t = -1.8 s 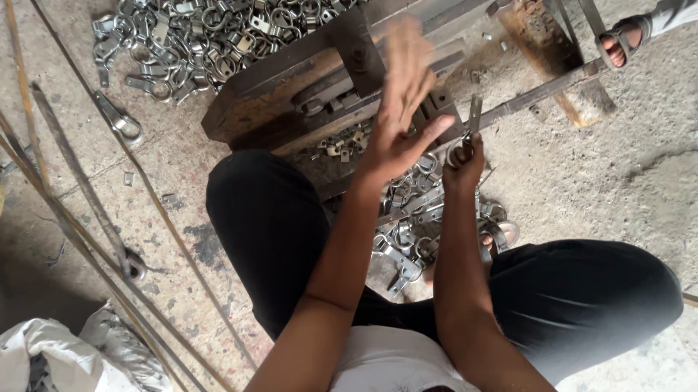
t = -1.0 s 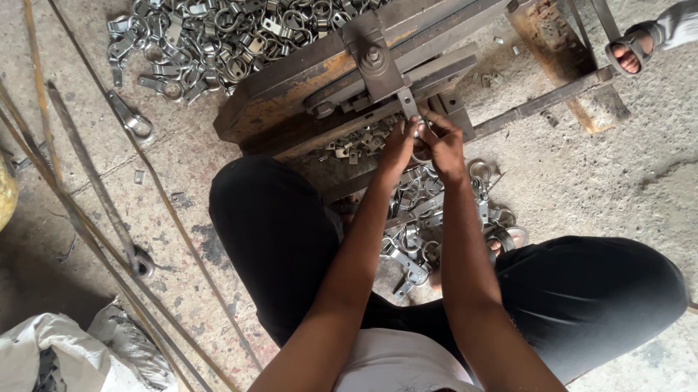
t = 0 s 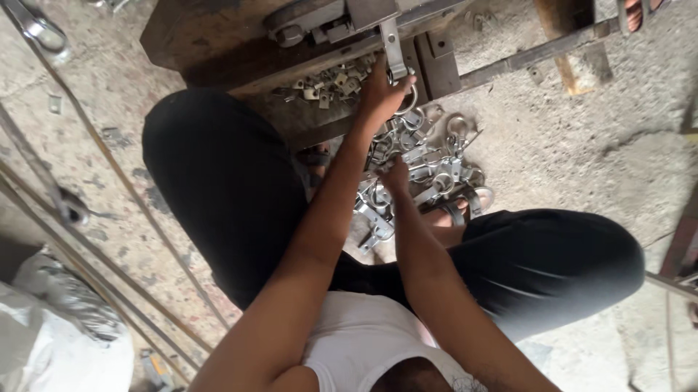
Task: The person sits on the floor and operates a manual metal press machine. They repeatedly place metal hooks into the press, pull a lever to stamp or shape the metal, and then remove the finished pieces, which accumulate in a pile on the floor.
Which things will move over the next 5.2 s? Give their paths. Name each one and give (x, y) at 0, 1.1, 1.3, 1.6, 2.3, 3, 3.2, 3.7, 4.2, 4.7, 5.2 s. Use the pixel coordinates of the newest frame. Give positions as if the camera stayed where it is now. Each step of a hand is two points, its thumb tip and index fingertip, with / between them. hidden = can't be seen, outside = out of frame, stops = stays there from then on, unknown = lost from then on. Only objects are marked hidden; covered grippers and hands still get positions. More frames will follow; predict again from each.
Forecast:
metal hook with ring and flat tab: (398, 70) (403, 57) (398, 51) (397, 57) (406, 72) hidden hidden hidden hidden hidden hidden
metal hook with ring and flat tab: hidden hidden hidden hidden (434, 109) (415, 50) (412, 58) (398, 69) stops
left hand: (419, 75)/(389, 48) (408, 51)/(405, 42) (401, 47)/(400, 43) (398, 47)/(398, 46) (423, 70)/(415, 74) (410, 97)/(397, 101) (398, 81)/(381, 89) (396, 66)/(377, 83) (390, 61)/(382, 83) (393, 58)/(396, 73) (404, 76)/(398, 66)
right hand: (368, 161)/(385, 145) (355, 187)/(356, 176) (355, 176)/(360, 181) (355, 171)/(366, 179) (419, 114)/(429, 111) (415, 72)/(414, 60) (415, 69)/(423, 41) (402, 69)/(405, 43) (402, 66)/(402, 40) (392, 88)/(402, 52) (402, 93)/(402, 58)

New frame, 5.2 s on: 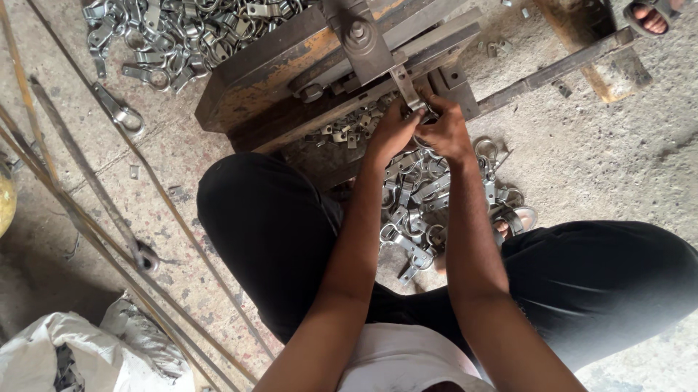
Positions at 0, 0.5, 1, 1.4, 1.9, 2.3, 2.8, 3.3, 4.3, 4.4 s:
left hand: (422, 109)/(416, 101) (413, 113)/(416, 113) (415, 109)/(416, 103) (418, 113)/(405, 117) unknown
right hand: (423, 125)/(418, 94) (413, 124)/(411, 96) (414, 123)/(414, 91) (407, 115)/(412, 85) (401, 126)/(413, 83) (398, 120)/(409, 80) (396, 121)/(410, 82) (402, 119)/(413, 80) (409, 121)/(419, 95) (413, 116)/(427, 89)

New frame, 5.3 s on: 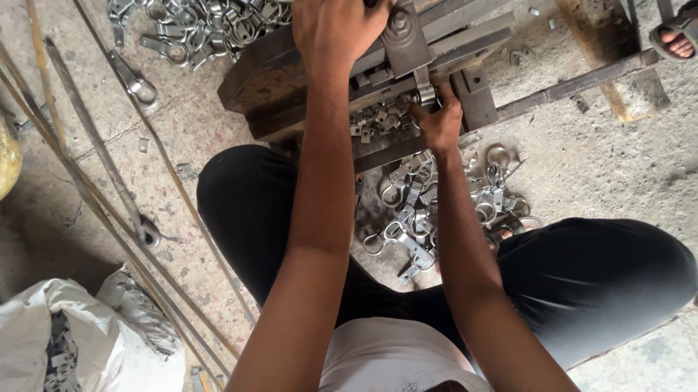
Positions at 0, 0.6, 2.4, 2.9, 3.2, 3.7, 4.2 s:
metal hook with ring and flat tab: (426, 93) (428, 86) (535, 155) (496, 148) hidden hidden hidden
right hand: (408, 105)/(426, 77) (413, 101)/(429, 72) (549, 133)/(551, 142) (478, 136)/(503, 125) (434, 170)/(460, 142) (442, 170)/(469, 157) (433, 170)/(443, 150)

